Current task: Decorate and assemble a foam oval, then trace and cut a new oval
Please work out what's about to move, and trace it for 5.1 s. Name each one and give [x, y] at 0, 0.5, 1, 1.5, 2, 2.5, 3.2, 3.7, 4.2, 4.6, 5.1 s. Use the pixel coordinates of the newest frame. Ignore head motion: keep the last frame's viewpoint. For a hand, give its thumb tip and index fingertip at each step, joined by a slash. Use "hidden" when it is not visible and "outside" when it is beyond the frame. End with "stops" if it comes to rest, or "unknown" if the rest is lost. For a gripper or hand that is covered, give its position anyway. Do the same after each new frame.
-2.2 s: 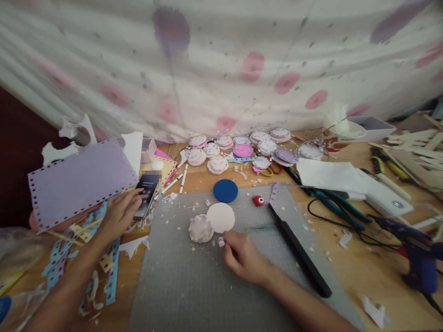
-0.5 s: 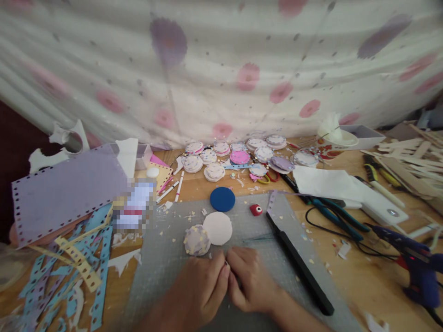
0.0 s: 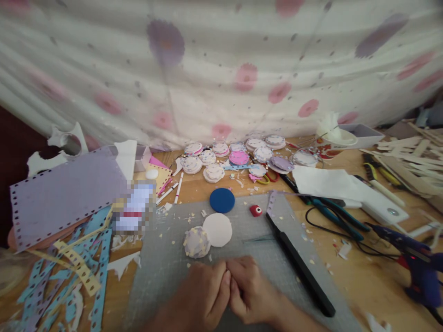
small pink and white foam piece: [230, 266] [234, 266] [230, 266] [233, 256] [230, 244] [225, 250] [224, 261] [224, 269] [217, 266] [222, 278] [216, 273]
black utility knife: [301, 266] [301, 266] [301, 266] [301, 266] [301, 266] [301, 266] [301, 266] [298, 261] [309, 286] [281, 317] outside
left hand: [228, 277]/[230, 290] [187, 240]/[188, 250] [151, 202]/[131, 200] [156, 197]/[132, 201] [226, 247]/[224, 264] [223, 254]/[225, 267] [228, 262]/[231, 272] [222, 273]/[224, 272] [217, 273]/[222, 262] [218, 279]/[222, 278] [213, 278]/[221, 270]
right hand: [231, 282]/[231, 292] [237, 268]/[238, 279] [234, 268]/[239, 281] [238, 260]/[242, 273] [234, 246]/[232, 254] [228, 256]/[228, 263] [230, 267]/[233, 277] [285, 259]/[294, 250] [313, 302]/[304, 276] outside/[274, 307] outside/[259, 323]

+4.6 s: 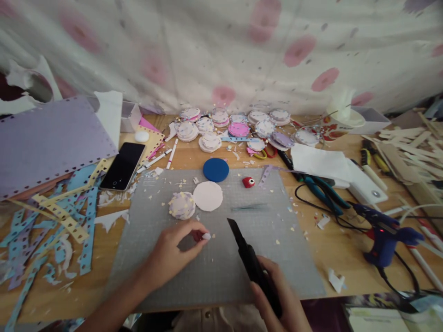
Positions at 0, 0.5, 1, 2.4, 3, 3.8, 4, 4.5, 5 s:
small pink and white foam piece: [206, 236] [201, 232] [201, 230] [203, 227] stops
black utility knife: [255, 268] [240, 284] [234, 277] [234, 270] [232, 270] [235, 267] [230, 269] stops
right hand: [254, 284]/[251, 261] [241, 294]/[235, 272] [236, 287]/[231, 262] [234, 274]/[229, 253] [236, 271]/[227, 253] [242, 273]/[229, 253] [236, 278]/[223, 259] stops

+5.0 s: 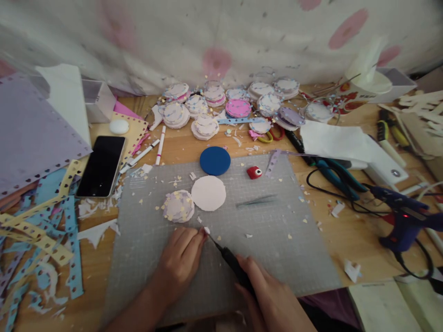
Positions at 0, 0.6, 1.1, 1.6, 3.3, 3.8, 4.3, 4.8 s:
small pink and white foam piece: [206, 231] [207, 231] [207, 231] [207, 230] [206, 230] [201, 236] [212, 216] [213, 224]
black utility knife: [239, 272] [242, 270] [242, 269] [242, 270] hidden [304, 213] [303, 221] [303, 221]
left hand: [204, 239]/[209, 242] [204, 240]/[209, 244] [204, 240]/[210, 242] [204, 238]/[210, 242] [203, 236]/[208, 236] [199, 240]/[197, 239] [206, 220]/[214, 225] [211, 229]/[212, 238]

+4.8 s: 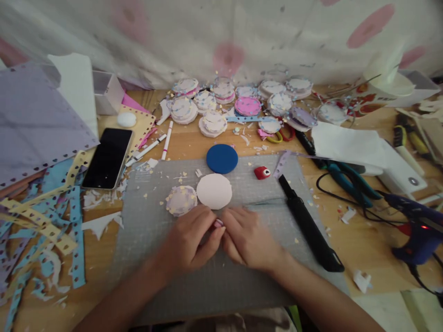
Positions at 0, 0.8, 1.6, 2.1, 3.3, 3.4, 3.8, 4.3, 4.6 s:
small pink and white foam piece: [219, 223] [221, 232] [217, 230] hidden [217, 228] [218, 229] [219, 228] [220, 231] [216, 220]
left hand: [217, 228]/[217, 237] [217, 232]/[218, 246] [212, 229]/[212, 236] [221, 232]/[214, 239] [214, 229]/[213, 242] [215, 230]/[213, 243] [217, 229]/[217, 241] [219, 232]/[218, 246] [214, 222]/[215, 235]
right hand: [222, 228]/[222, 236] [222, 240]/[223, 249] [218, 237]/[222, 249] [220, 240]/[226, 250] [221, 236]/[223, 242] [222, 237]/[223, 245] [221, 236]/[220, 243] [222, 238]/[222, 249] [218, 232]/[220, 241]

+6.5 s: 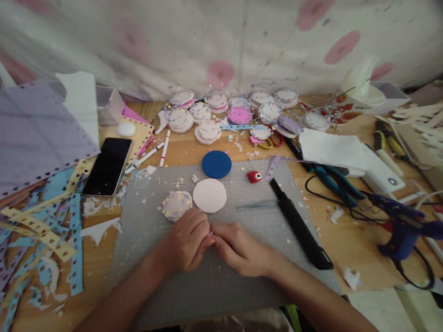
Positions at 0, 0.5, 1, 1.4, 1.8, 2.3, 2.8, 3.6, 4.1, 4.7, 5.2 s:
small pink and white foam piece: [211, 235] [212, 233] [212, 227] [212, 227] [212, 228] [212, 226] [214, 232] [213, 233] [210, 232] [212, 231] [210, 227]
left hand: [210, 236]/[208, 248] [211, 234]/[211, 242] [208, 228]/[208, 241] [208, 229]/[208, 241] [209, 231]/[214, 239] [207, 228]/[211, 241] [211, 232]/[214, 243] [209, 234]/[208, 246] [207, 233]/[207, 244] [211, 233]/[211, 242] [206, 228]/[207, 241]
right hand: [212, 242]/[216, 253] [213, 243]/[221, 249] [214, 231]/[224, 246] [212, 236]/[217, 244] [212, 238]/[217, 246] [213, 237]/[218, 243] [216, 240]/[218, 246] [214, 240]/[215, 247] [212, 239]/[213, 249] [215, 242]/[220, 247] [212, 236]/[215, 246]

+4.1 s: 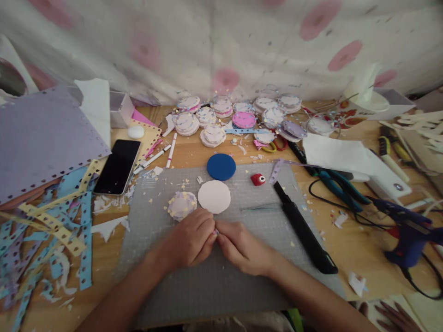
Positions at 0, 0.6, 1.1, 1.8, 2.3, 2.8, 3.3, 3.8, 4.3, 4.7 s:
small pink and white foam piece: [215, 231] [217, 231] [216, 226] [217, 230] [217, 228] [215, 227] [217, 226] [215, 222] [213, 235] [205, 238]
left hand: [213, 232]/[213, 243] [217, 232]/[216, 241] [212, 227]/[212, 239] [214, 230]/[217, 241] [214, 229]/[215, 242] [213, 228]/[215, 239] [216, 229]/[218, 239] [214, 223]/[213, 236] [209, 240]/[209, 244] [207, 239]/[205, 249]
right hand: [218, 238]/[219, 248] [220, 241]/[225, 246] [218, 235]/[220, 245] [217, 238]/[223, 247] [218, 236]/[225, 246] [216, 240]/[218, 246] [218, 237]/[224, 246] [217, 232]/[223, 241] [221, 244]/[220, 251] [227, 242]/[231, 252]

